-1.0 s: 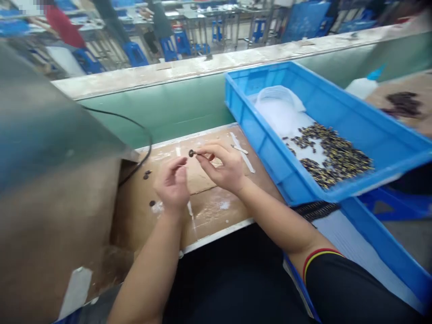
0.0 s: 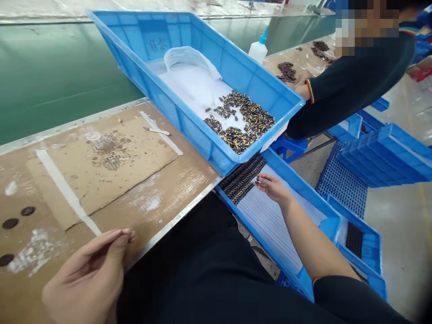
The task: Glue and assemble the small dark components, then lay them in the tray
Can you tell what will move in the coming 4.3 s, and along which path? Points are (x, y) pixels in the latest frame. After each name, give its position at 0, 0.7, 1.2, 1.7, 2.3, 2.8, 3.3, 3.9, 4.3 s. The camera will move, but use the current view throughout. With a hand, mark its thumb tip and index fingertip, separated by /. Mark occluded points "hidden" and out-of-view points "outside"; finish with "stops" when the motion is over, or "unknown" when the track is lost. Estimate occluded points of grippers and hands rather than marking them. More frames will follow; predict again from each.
small dark component with gold tip: (257, 180) (176, 237) (174, 246) (176, 249) (174, 243) (173, 239) (172, 241) (101, 212) (112, 236)
right hand: (258, 180)/(260, 178) (189, 240)/(187, 234) (186, 246)/(182, 243) (184, 248)/(179, 244) (180, 246)/(169, 244) (177, 253)/(163, 234) (176, 255)/(167, 226) (146, 148)/(143, 140) (155, 132)/(152, 127)

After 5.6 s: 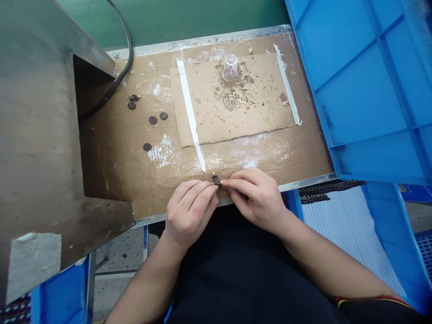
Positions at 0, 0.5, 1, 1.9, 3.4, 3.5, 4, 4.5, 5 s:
small dark component with gold tip: (216, 180) (216, 182) (215, 183) (216, 183) (244, 201) (267, 209) (341, 204) (331, 196) hidden
small blade tool with taped handle: (223, 184) (225, 187) (229, 184) (224, 188) (275, 206) (297, 218) (353, 210) (345, 199) (358, 202)
left hand: (212, 194)/(219, 189) (212, 195)/(218, 191) (211, 195)/(217, 193) (212, 195)/(217, 194) (240, 208)/(251, 215) (257, 215)/(275, 224) (237, 193)/(250, 199) (231, 186)/(243, 189) (238, 187)/(245, 187)
right hand: (233, 189)/(221, 185) (233, 191)/(222, 187) (241, 189)/(229, 185) (234, 192)/(225, 188) (254, 218)/(247, 202) (276, 232)/(263, 214) (344, 207)/(342, 208) (334, 201)/(334, 200) (348, 198)/(344, 204)

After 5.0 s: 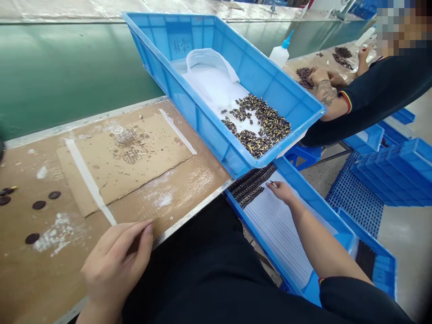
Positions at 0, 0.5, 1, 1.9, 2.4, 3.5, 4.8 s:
small blade tool with taped handle: (273, 184) (168, 211) (172, 176) (171, 176) (174, 178) (180, 176) (147, 189)
left hand: (151, 229)/(151, 226) (152, 229)/(158, 220) (129, 232)/(135, 223) (128, 233)/(135, 222) (130, 232)/(136, 222) (132, 231)/(134, 223) (119, 205)/(127, 197)
right hand: (267, 185)/(269, 190) (173, 216)/(174, 222) (174, 179)/(181, 181) (177, 179)/(182, 183) (177, 181)/(183, 185) (186, 177)/(188, 180) (144, 194)/(143, 196)

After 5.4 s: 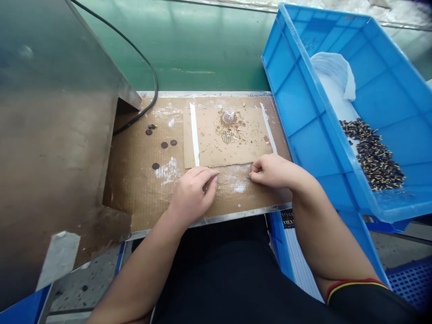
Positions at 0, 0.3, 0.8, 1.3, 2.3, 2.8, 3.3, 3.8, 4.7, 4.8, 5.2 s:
small blade tool with taped handle: (252, 173) (251, 174) (229, 168) (228, 171) (226, 175) (229, 176) (233, 179) (232, 168) (230, 167) (229, 168) (227, 172)
left hand: (216, 179)/(220, 174) (216, 180)/(220, 174) (222, 173)/(227, 171) (217, 173)/(224, 169) (221, 178)/(221, 178) (223, 180)/(224, 176) (224, 178)/(226, 175) (223, 171)/(223, 177) (227, 174)/(230, 174) (227, 176)/(229, 178) (225, 178)/(228, 172)
right hand: (254, 176)/(256, 181) (254, 176)/(256, 181) (233, 170)/(230, 172) (230, 174)/(226, 172) (229, 176)/(230, 181) (230, 175)/(234, 183) (235, 183)/(241, 189) (237, 167)/(233, 170) (236, 165)/(233, 168) (236, 166)/(233, 170) (233, 171)/(228, 170)

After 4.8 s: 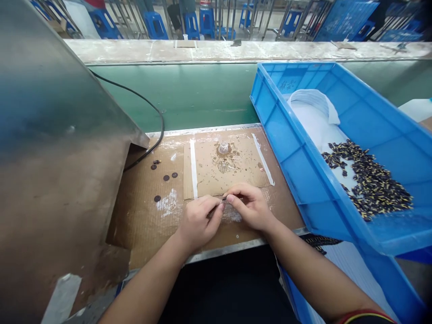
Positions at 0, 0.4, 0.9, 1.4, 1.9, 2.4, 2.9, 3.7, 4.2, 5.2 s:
left hand: (222, 208)/(223, 209) (220, 208)/(222, 202) (221, 208)/(221, 206) (222, 211)/(224, 207) (220, 205)/(220, 219) (221, 202)/(221, 217) (220, 201)/(223, 218) (221, 205)/(225, 216) (219, 207)/(223, 200) (221, 208)/(226, 195)
right hand: (229, 198)/(227, 201) (226, 202)/(222, 201) (226, 205)/(222, 204) (226, 205)/(225, 206) (224, 202)/(222, 201) (224, 203)/(223, 202) (222, 206)/(219, 202) (223, 205)/(222, 202) (223, 202)/(222, 198) (226, 201)/(226, 202)

